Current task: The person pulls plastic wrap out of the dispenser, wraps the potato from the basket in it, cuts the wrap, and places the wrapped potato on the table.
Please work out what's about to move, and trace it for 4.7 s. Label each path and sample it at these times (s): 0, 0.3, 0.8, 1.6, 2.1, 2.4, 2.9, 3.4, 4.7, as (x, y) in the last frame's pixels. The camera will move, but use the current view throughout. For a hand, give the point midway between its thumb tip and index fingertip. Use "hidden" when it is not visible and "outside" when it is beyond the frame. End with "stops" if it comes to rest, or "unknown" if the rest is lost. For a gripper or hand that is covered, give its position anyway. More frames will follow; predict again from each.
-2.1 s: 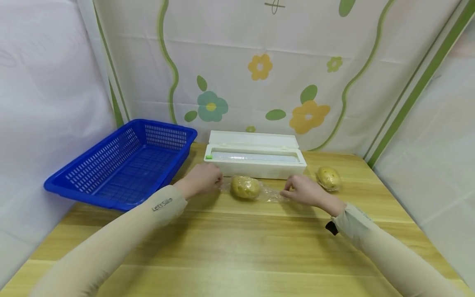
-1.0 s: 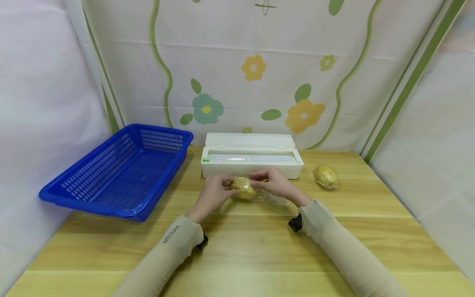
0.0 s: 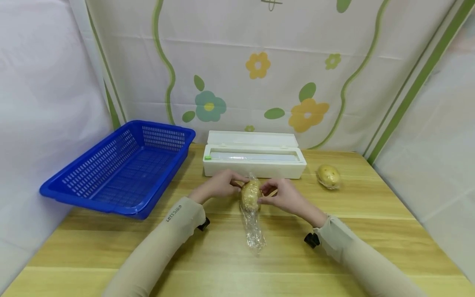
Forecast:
left hand: (244, 187) (244, 185) (242, 207) (240, 229) (245, 229) (247, 222) (248, 215) (250, 194) (251, 184)
right hand: (258, 198) (260, 198) (262, 216) (258, 231) (258, 228) (259, 221) (258, 219) (257, 195) (255, 187)

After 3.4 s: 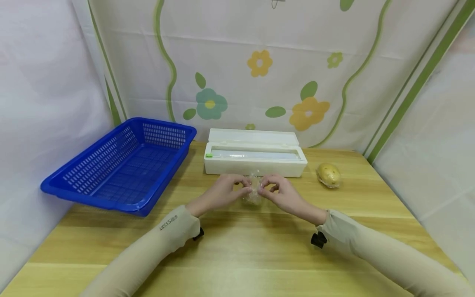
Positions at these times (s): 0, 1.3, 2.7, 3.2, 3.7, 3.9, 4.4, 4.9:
yellow potato in clear plastic wrap: (253, 192) (253, 197) (255, 199) (255, 198) (253, 196) (254, 195) (258, 201) (260, 197)
left hand: (251, 192) (253, 182) (252, 191) (253, 190) (245, 186) (246, 190) (254, 190) (253, 199)
right hand: (259, 193) (257, 186) (255, 187) (255, 187) (261, 188) (258, 186) (264, 199) (277, 202)

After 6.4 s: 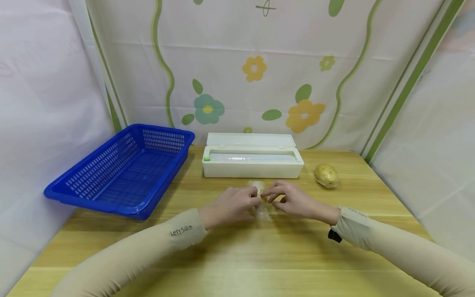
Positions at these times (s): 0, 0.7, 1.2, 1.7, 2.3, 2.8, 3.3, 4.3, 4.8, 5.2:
left hand: (257, 214) (252, 203) (252, 199) (252, 197) (256, 190) (257, 192) (256, 191) (254, 188) (250, 195) (253, 191)
right hand: (268, 201) (262, 208) (258, 203) (260, 198) (259, 199) (260, 195) (259, 192) (261, 192) (262, 198) (261, 192)

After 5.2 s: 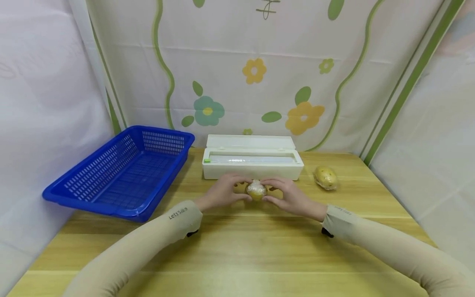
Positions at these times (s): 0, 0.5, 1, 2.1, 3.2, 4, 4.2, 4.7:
yellow potato in clear plastic wrap: (256, 191) (257, 211) (255, 210) (256, 208) (257, 207) (297, 185) (319, 190) hidden
left hand: (254, 193) (254, 196) (249, 201) (236, 192) (238, 196) stops
right hand: (262, 194) (263, 198) (260, 207) (259, 204) (257, 206) (299, 188) (320, 190) unknown

